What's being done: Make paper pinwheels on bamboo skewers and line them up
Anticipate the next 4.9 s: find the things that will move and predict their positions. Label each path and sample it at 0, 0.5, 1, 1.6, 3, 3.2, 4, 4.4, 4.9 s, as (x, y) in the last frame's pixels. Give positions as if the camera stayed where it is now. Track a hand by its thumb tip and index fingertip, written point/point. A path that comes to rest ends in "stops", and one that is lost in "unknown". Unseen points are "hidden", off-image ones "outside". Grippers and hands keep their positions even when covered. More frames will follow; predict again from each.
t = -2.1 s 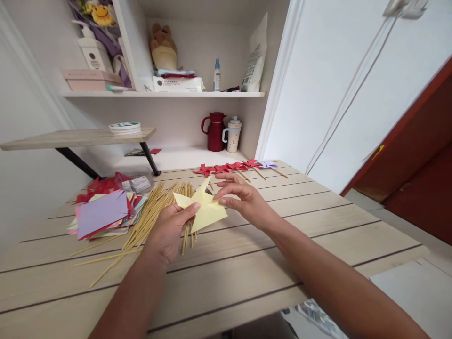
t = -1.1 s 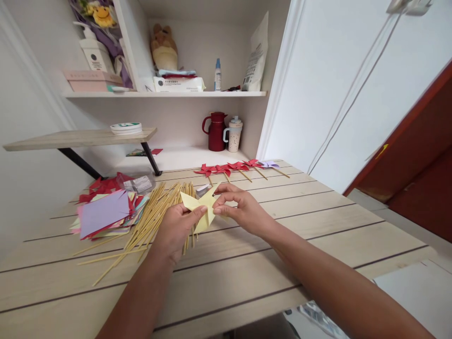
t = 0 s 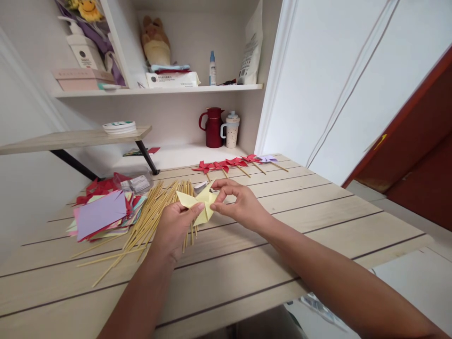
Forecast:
right hand: (211, 206)/(220, 209) (213, 207)/(220, 210) (210, 204)/(218, 206) (213, 195)/(213, 191) (208, 205)/(217, 208) (223, 180)/(222, 187) (209, 201)/(206, 195) (219, 182)/(212, 189) (211, 200)/(214, 197)

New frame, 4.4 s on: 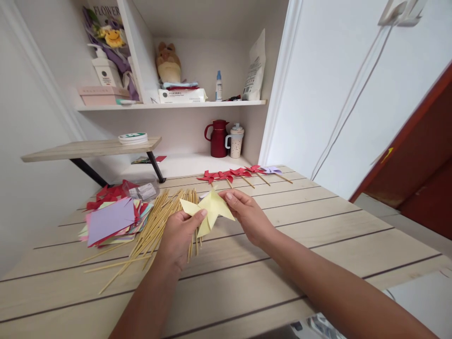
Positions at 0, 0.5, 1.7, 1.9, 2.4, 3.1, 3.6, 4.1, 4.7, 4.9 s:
right hand: (226, 193)/(219, 199) (218, 210)/(221, 207) (219, 203)/(220, 208) (218, 209)/(219, 209) (216, 214)/(217, 198) (220, 208)/(222, 193) (219, 206)/(222, 206) (223, 207)/(214, 210) (224, 212)/(211, 216) (225, 211)/(211, 216)

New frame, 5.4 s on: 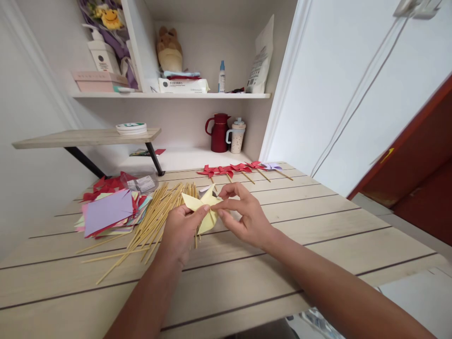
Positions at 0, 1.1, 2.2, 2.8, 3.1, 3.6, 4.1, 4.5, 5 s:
yellow paper pinwheel: (205, 205) (210, 205) (212, 202) (209, 202) (195, 195) (175, 190) (148, 187) (153, 188) (150, 191)
left hand: (213, 205)/(209, 204) (216, 205)/(212, 203) (214, 202)/(214, 198) (212, 204)/(207, 201) (198, 199)/(195, 198) (180, 194)/(175, 192) (155, 192)/(147, 198) (158, 193)/(154, 196) (154, 197)/(150, 199)
right hand: (221, 211)/(213, 211) (215, 206)/(226, 179) (219, 205)/(227, 208) (217, 204)/(223, 206) (231, 185)/(220, 189) (227, 190)/(222, 194) (219, 205)/(216, 203) (218, 197)/(214, 197) (208, 197)/(204, 201)

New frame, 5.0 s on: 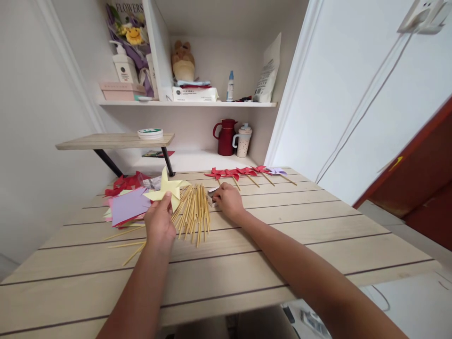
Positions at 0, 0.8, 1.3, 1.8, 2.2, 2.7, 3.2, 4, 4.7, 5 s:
yellow paper pinwheel: (167, 189) (174, 189) (179, 190) (181, 189) (183, 190) (187, 191) (188, 191) (190, 192) (197, 195) (208, 202)
small metal pin: hidden hidden hidden (222, 198) (222, 216) stops
left hand: (170, 195)/(167, 196) (177, 196)/(175, 196) (183, 194)/(179, 198) (184, 195)/(182, 196) (185, 196)/(182, 197) (190, 197)/(187, 198) (189, 198)/(188, 197) (191, 199)/(189, 199) (200, 199)/(196, 199) (209, 204)/(208, 202)
right hand: (216, 197)/(212, 201) (215, 197)/(214, 199) (219, 194)/(220, 199) (221, 198)/(223, 201) (221, 218)/(224, 218) (224, 218)/(221, 216) (224, 218)/(223, 219) (226, 218)/(222, 219) (227, 203)/(223, 203) (221, 201)/(217, 194)

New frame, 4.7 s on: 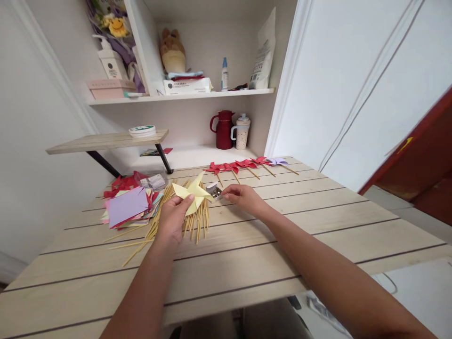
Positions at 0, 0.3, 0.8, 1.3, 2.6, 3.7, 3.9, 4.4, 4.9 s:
yellow paper pinwheel: (194, 192) (206, 198) (210, 197) (212, 197) (210, 195) (209, 195) (207, 193) (199, 191) (194, 189)
left hand: (197, 196)/(194, 196) (206, 200)/(205, 198) (212, 201)/(211, 200) (214, 201)/(213, 199) (212, 198)/(211, 194) (211, 199)/(212, 193) (208, 197)/(208, 191) (201, 195)/(199, 190) (196, 193)/(194, 189)
right hand: (226, 198)/(222, 198) (219, 197)/(214, 189) (215, 204)/(215, 196) (215, 201)/(222, 202) (215, 198)/(221, 199) (214, 199)/(218, 200) (215, 197)/(218, 197) (226, 203)/(227, 206) (224, 217)/(222, 217)

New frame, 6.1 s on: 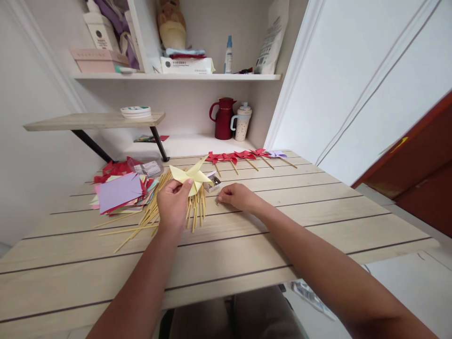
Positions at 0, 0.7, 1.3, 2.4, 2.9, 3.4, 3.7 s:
right hand: (219, 200)/(222, 205) (220, 205)/(217, 206) (215, 202)/(214, 205) (215, 207)/(212, 205) (216, 207)/(213, 207) (216, 207)/(212, 207) (213, 210)/(211, 206)

